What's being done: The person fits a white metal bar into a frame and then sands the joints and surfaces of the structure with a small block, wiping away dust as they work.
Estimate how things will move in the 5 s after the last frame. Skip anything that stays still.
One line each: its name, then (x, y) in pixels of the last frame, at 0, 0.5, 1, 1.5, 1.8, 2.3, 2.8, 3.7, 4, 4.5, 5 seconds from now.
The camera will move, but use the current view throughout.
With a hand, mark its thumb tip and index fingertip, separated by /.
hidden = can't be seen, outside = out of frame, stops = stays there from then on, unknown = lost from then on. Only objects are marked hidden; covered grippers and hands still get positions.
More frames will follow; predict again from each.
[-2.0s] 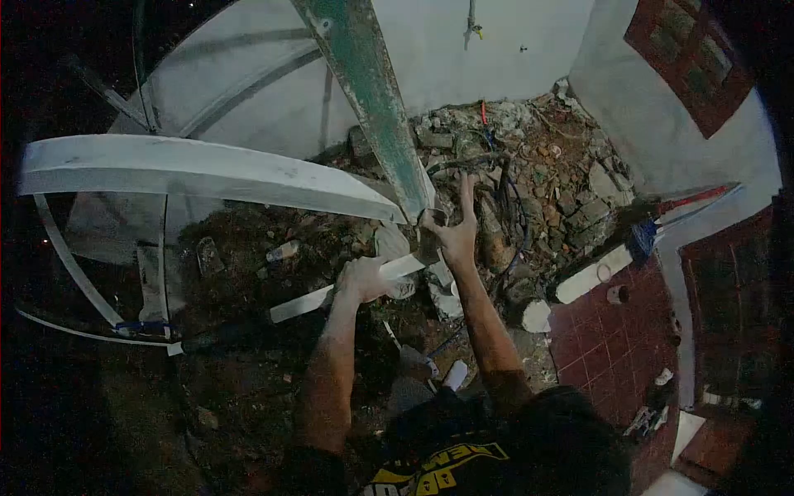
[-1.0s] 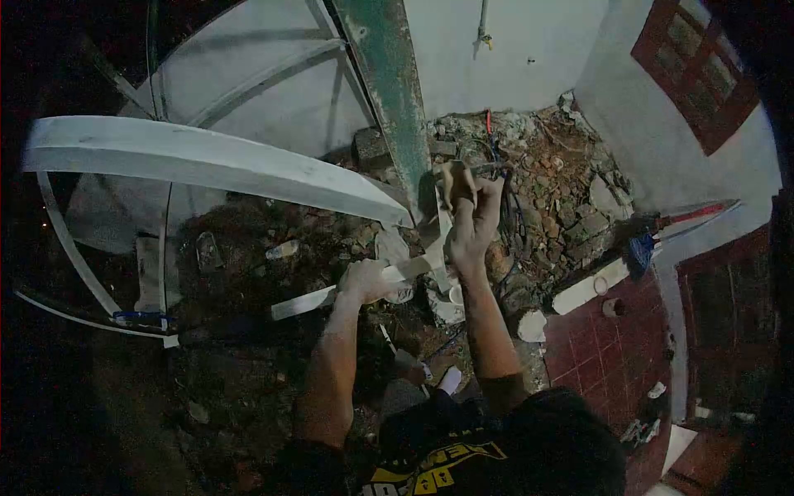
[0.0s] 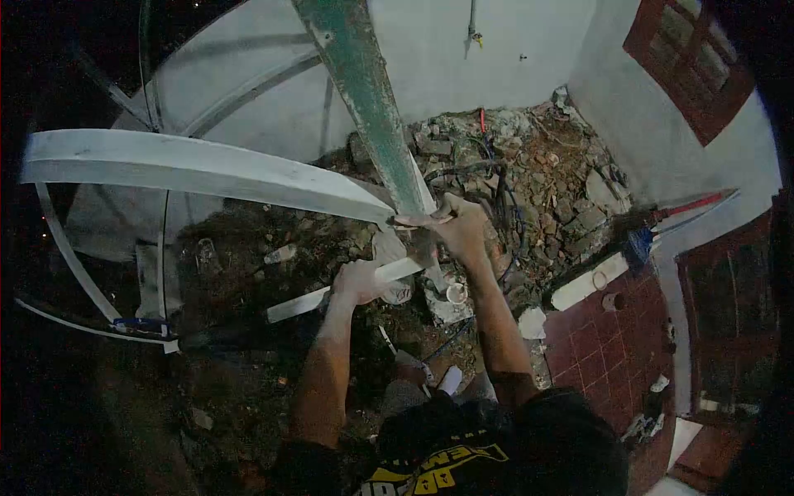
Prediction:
small folded piece of sandpaper: (424, 218) (416, 218) (463, 209) (439, 224) (413, 218) (425, 216) (419, 214) (431, 211) (432, 206) (419, 217) (435, 209)
right hand: (415, 217)/(441, 216) (419, 216)/(446, 216) (452, 203)/(473, 210) (439, 219)/(442, 220) (396, 221)/(437, 224) (410, 218)/(454, 213) (405, 218)/(439, 205) (416, 214)/(451, 200) (414, 216)/(440, 188) (402, 223)/(437, 208) (416, 217)/(457, 204)

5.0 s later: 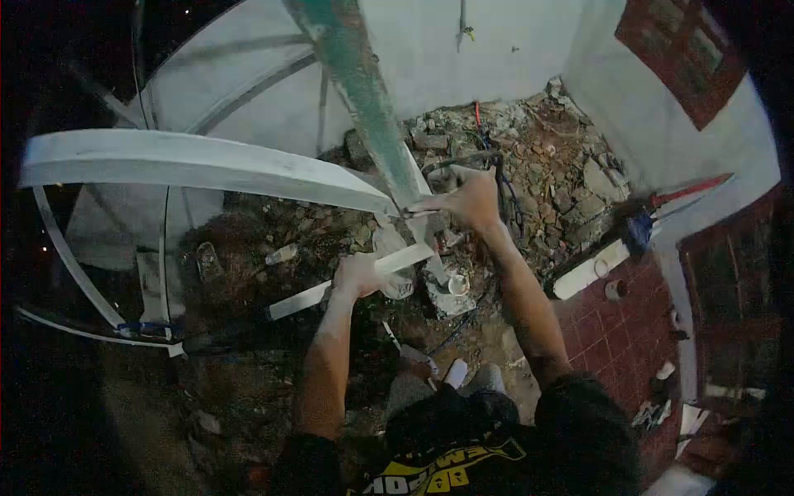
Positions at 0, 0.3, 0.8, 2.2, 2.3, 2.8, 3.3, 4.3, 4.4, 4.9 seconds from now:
small folded piece of sandpaper: (432, 198) (430, 201) (414, 193) (400, 133) (378, 77) (405, 90) (423, 115) (419, 196) (416, 204) (413, 196)
right hand: (414, 206)/(453, 193) (413, 206)/(453, 188) (396, 200)/(436, 186) (378, 139)/(409, 117) (350, 92)/(384, 85) (387, 71)/(425, 80) (395, 116)/(441, 124) (404, 197)/(434, 192) stops

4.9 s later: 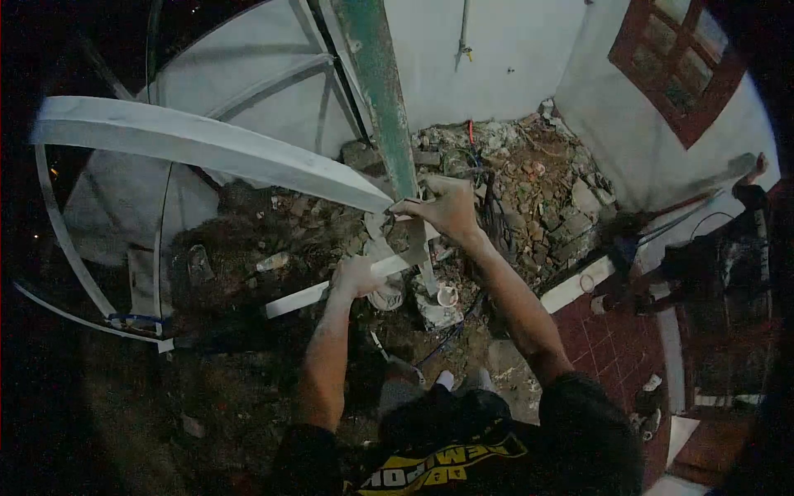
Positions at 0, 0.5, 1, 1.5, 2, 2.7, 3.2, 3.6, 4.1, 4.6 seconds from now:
small folded piece of sandpaper: (413, 202) (426, 200) (427, 215) (423, 239) (419, 230) (412, 230) (416, 237) (418, 225) (416, 227) (410, 225)
right hand: (400, 205)/(434, 202) (414, 199)/(446, 198) (414, 214)/(428, 213) (413, 238)/(434, 229) (410, 227)/(423, 222) (397, 229)/(423, 228) (403, 237)/(423, 234) (404, 223)/(441, 220) (403, 228)/(434, 215) (393, 229)/(423, 200)

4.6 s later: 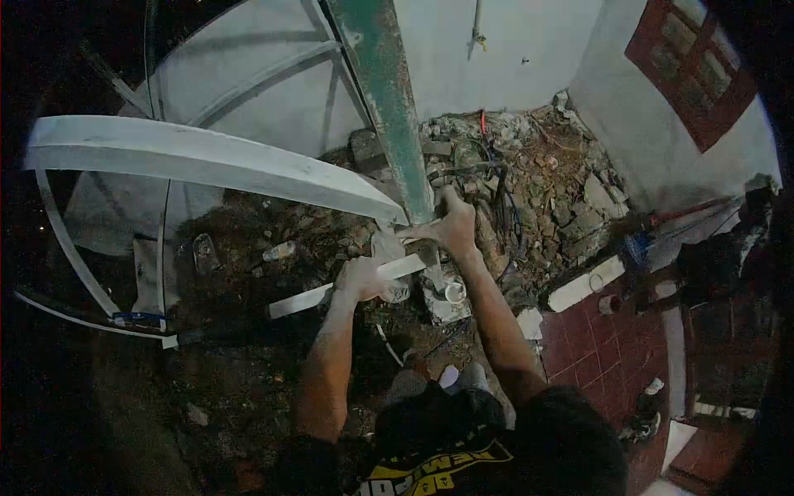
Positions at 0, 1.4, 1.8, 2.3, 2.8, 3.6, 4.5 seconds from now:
right hand: (401, 232)/(435, 202) (403, 231)/(455, 184) (401, 232)/(454, 182) (423, 225)/(461, 175) (410, 233)/(423, 197) (415, 229)/(429, 200) (428, 216)/(426, 206)

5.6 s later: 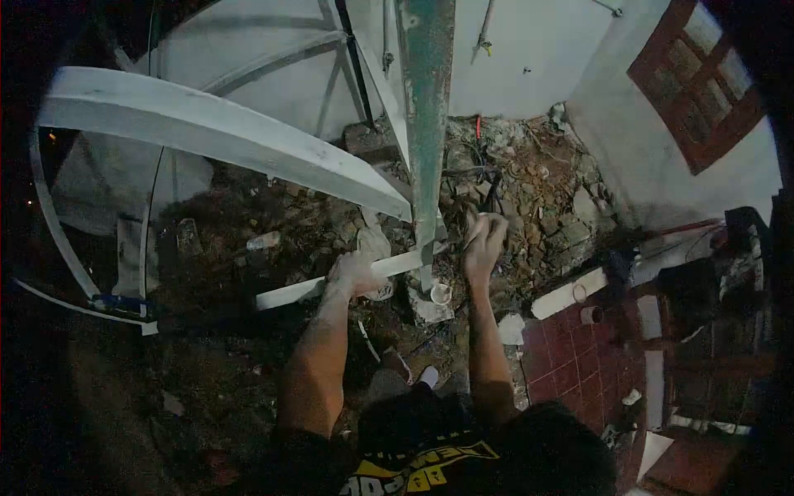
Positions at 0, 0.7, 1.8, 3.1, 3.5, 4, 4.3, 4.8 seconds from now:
small folded piece of sandpaper: (474, 224) (437, 244) (434, 243) (437, 232) (439, 236) (434, 233) (435, 245) (433, 243)
right hand: (488, 220)/(483, 215) (433, 243)/(443, 233) (431, 244)/(437, 235) (431, 228)/(454, 229) (431, 234)/(438, 224) (430, 235)/(442, 232) (431, 242)/(447, 241) (425, 243)/(437, 234)

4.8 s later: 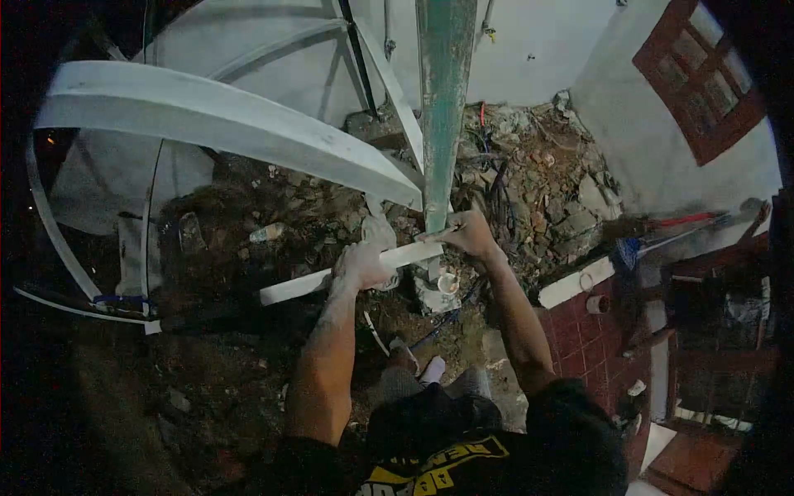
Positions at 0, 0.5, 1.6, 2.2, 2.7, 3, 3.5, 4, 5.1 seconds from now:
small folded piece of sandpaper: (442, 232) (449, 217) (450, 220) (454, 226) (443, 213) (449, 236) (447, 305) (442, 302) (410, 355)
left hand: (389, 271)/(383, 254) (388, 273)/(383, 258) (393, 272)/(385, 259) (388, 268)/(382, 259) (387, 267)/(381, 257) (397, 275)/(388, 258) (388, 267)/(384, 244) (402, 290)/(408, 275) (417, 376)/(399, 346)
right hand: (434, 233)/(446, 222) (443, 217)/(456, 210) (443, 216)/(444, 205) (449, 223)/(459, 215) (438, 209)/(453, 204) (452, 235)/(458, 227) (438, 305)/(433, 305) (448, 308)/(444, 294) (413, 366)/(409, 344)

